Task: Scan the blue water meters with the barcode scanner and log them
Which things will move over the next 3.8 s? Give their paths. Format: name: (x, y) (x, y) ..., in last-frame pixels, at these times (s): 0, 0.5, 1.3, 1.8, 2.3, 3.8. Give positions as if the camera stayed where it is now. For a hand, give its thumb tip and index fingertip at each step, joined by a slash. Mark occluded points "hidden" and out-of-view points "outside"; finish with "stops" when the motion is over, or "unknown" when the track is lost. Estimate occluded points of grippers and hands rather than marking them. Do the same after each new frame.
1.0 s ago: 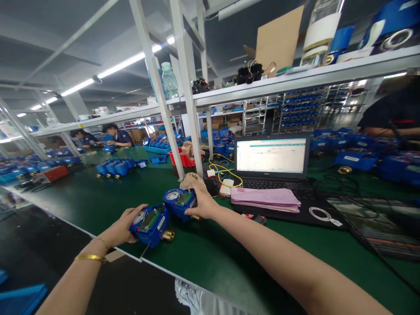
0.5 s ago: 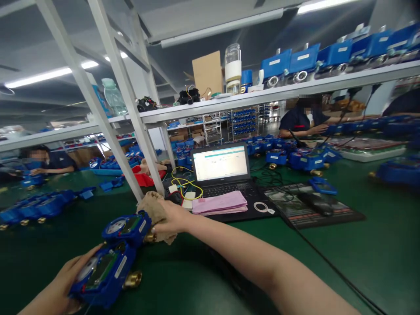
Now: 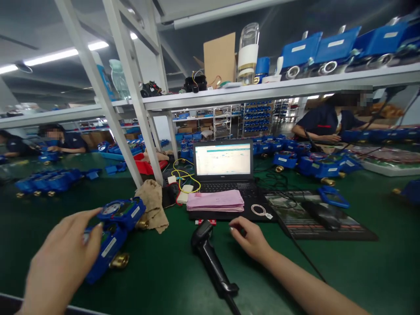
smartphone: (169, 195) (169, 195) (209, 202) (247, 208) (239, 212) (235, 206)
left hand: (115, 219)/(115, 206) (176, 204)/(166, 203) unknown
right hand: (234, 228)/(231, 226) (230, 239)/(225, 232) (231, 233)/(226, 228) (253, 205)/(249, 193) (248, 214)/(243, 200) (242, 226)/(242, 195)

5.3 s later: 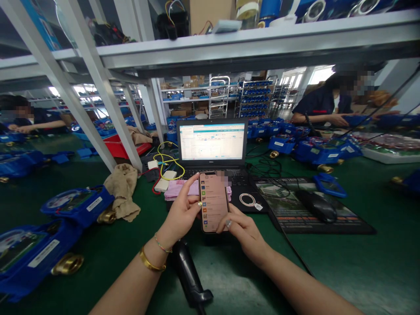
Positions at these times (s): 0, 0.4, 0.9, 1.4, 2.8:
left hand: (207, 203)/(196, 177) (207, 203)/(198, 177) (207, 204)/(198, 177) (207, 207)/(204, 180) (225, 222)/(233, 211)
right hand: (224, 221)/(215, 232) (224, 222)/(220, 234) (223, 225)/(216, 207) (223, 222)/(224, 190) (236, 200)/(230, 187)

